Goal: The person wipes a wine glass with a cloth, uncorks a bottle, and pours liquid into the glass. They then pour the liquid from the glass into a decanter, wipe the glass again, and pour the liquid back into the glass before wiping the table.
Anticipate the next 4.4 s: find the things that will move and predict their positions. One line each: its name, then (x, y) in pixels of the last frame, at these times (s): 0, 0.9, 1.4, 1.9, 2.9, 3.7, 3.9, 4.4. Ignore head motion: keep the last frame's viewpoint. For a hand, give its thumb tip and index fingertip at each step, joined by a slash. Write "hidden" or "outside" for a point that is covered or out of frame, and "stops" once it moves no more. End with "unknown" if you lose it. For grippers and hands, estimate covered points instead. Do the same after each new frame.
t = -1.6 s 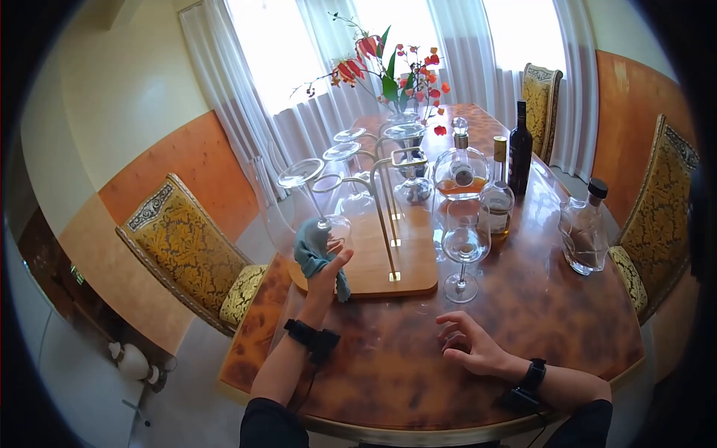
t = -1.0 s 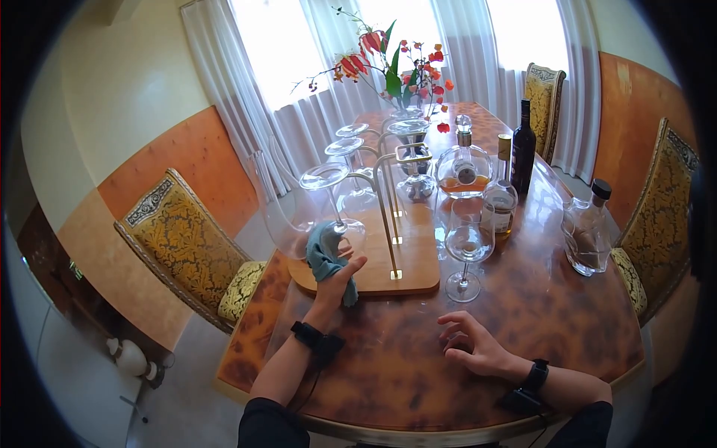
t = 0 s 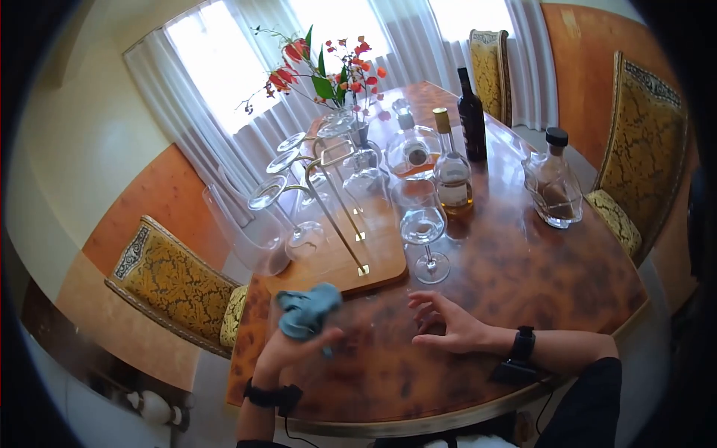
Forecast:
teal cloth: (308, 310) (416, 318) (417, 310) (421, 303) (419, 307) (428, 320) (434, 317) (433, 303)
clear wine glass: (423, 230) (426, 229) (363, 296) (358, 309) (362, 315) (354, 311) (351, 307) (370, 317)
left hand: (338, 329)/(329, 308) (429, 244)/(405, 208) (382, 319)/(335, 257) (367, 330)/(356, 280) (375, 337)/(367, 287) (373, 333)/(347, 278) (370, 330)/(342, 277) (380, 339)/(369, 287)
right hand: (415, 342)/(411, 299) (422, 330)/(415, 311) (429, 319)/(425, 292) (439, 309)/(427, 293) (435, 313)/(431, 300) (427, 344)/(417, 309) (433, 327)/(423, 306) (431, 307)/(437, 281)

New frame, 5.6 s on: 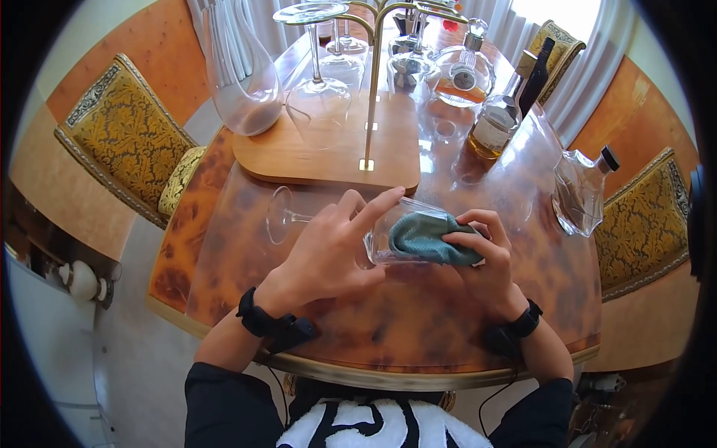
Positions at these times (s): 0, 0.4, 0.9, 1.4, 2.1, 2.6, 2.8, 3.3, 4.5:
teal cloth: (431, 240) (425, 245) (426, 244) (429, 243) (426, 247) (441, 239) (422, 247) (418, 251) (432, 275)
clear wine glass: (375, 230) (377, 235) (376, 237) (377, 235) (379, 239) (376, 234) (380, 239) (390, 237) (402, 238)
left hand: (381, 264)/(400, 190) (384, 268)/(403, 192) (385, 268)/(401, 195) (386, 269)/(400, 196) (387, 271)/(406, 200) (386, 267)/(399, 191) (389, 273)/(405, 197) (390, 277)/(420, 217) (386, 274)/(430, 235)
right hand: (444, 254)/(448, 235) (441, 257)/(443, 241) (443, 255)/(445, 239) (446, 253)/(449, 238) (442, 259)/(442, 244) (455, 248)/(462, 231) (446, 260)/(442, 241) (435, 278)/(411, 251) (438, 308)/(417, 267)

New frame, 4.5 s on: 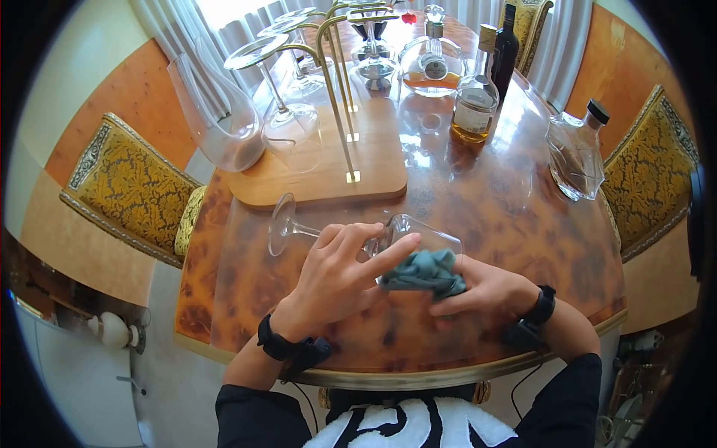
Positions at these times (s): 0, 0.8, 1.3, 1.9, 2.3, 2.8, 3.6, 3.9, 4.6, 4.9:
teal cloth: (426, 273) (412, 275) (426, 276) (439, 244) (419, 252) (400, 251) (458, 180) (399, 270) (413, 218) (410, 205)
clear wine glass: (387, 243) (377, 268) (383, 257) (407, 214) (380, 231) (356, 244) (293, 234) (330, 258) (353, 253) (351, 250)
left hand: (381, 279)/(410, 235) (401, 281)/(385, 230) (409, 284)/(396, 220) (388, 289)/(364, 238) (390, 274)/(383, 204) (381, 308)/(372, 187) (346, 284)/(301, 170) (377, 306)/(341, 193) (397, 297)/(369, 192) (398, 295)/(371, 189)
right hand: (437, 304)/(409, 268) (438, 279)/(405, 264) (431, 304)/(404, 274) (436, 267)/(422, 245) (437, 276)/(399, 249) (408, 276)/(381, 248) (482, 177)/(442, 190) (423, 210)/(381, 250) (460, 195)/(408, 203) (450, 226)/(406, 205)

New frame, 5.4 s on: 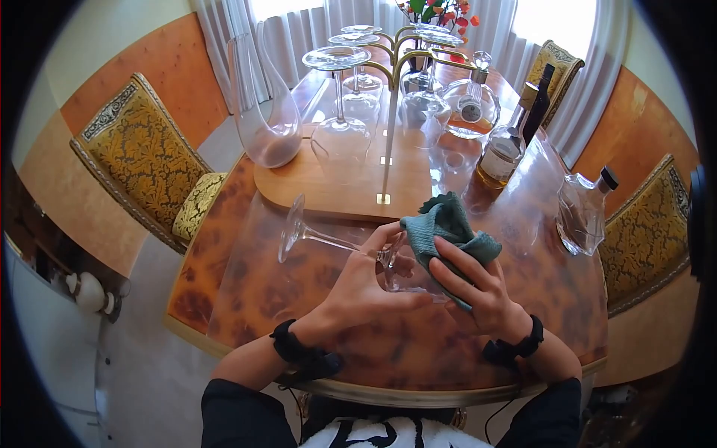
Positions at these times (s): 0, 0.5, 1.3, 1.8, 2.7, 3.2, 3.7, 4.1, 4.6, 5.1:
teal cloth: (448, 237) (440, 278) (467, 255) (481, 218) (516, 192) (450, 270) (456, 256) (447, 255) (481, 249) (503, 268)
clear wine glass: (387, 258) (339, 219) (343, 218) (342, 218) (334, 214) (330, 211) (332, 212) (334, 215) (332, 215) (339, 214)
left hand: (426, 298)/(415, 221) (358, 246)/(351, 184) (349, 244)/(348, 185) (349, 245)/(347, 183) unknown
right hand: (442, 296)/(430, 263) (474, 255)/(473, 225) (484, 262)/(476, 225) (524, 217)/(522, 194) (559, 199)/(560, 166) (464, 309)/(464, 301) (474, 263)/(481, 217) (456, 291)/(453, 251) (503, 254)/(507, 242) (525, 270)/(532, 247)

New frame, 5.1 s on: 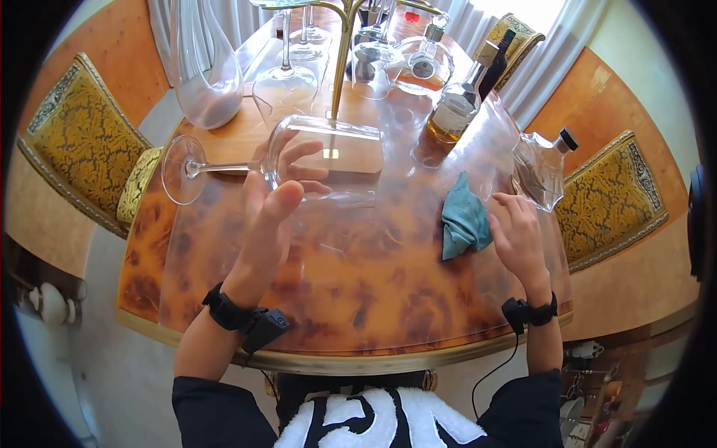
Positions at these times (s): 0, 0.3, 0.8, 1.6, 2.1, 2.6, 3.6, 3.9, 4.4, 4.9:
teal cloth: (464, 221) (450, 217) (420, 246) (414, 249) (429, 237) (398, 231) (443, 184) (415, 174) (387, 177) (351, 185)
clear wine glass: (285, 162) (279, 163) (278, 164) (281, 164) (279, 165) (277, 164) (285, 163) (290, 166) (290, 163) (312, 178)
left hand: (290, 181)/(295, 130) (285, 179)/(290, 127) (282, 178)/(294, 126) (286, 180)/(296, 128) (289, 180)/(295, 129) (287, 182)/(292, 129) (292, 184)/(296, 130) (292, 183)/(307, 138) (308, 189)/(300, 133) (352, 223)/(320, 136)
right hand: (487, 223)/(494, 199) (455, 233)/(464, 211) (453, 233)/(444, 217) (442, 257)/(439, 239) (453, 220)/(445, 218) (414, 241)/(405, 223) (433, 198)/(431, 171) (414, 190)/(410, 144) (407, 201)/(399, 157) (387, 193)/(376, 170)

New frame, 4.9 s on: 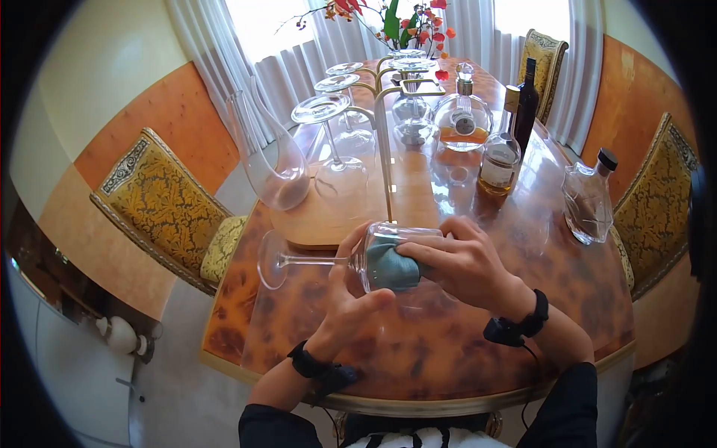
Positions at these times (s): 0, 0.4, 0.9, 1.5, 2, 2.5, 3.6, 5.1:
teal cloth: (391, 264) (409, 283) (407, 291) (383, 266) (424, 254) (410, 275) (389, 293) (382, 317)
clear wine glass: (363, 260) (367, 286) (371, 282) (349, 251) (344, 272) (346, 276) (333, 246) (421, 268)
left hand: (392, 294)/(369, 223) (413, 327)/(376, 241) (412, 327)/(381, 235) (350, 267)/(361, 229) (392, 311)/(338, 222) (395, 312)/(339, 227) (301, 250)/(355, 223) (330, 231)/(355, 247)
right hand: (426, 265)/(413, 248) (431, 281)/(418, 298) (441, 300)/(424, 297) (430, 274)/(390, 255) (448, 265)/(446, 271) (429, 244)/(404, 252) (411, 311)/(413, 313) (433, 280)/(422, 204)

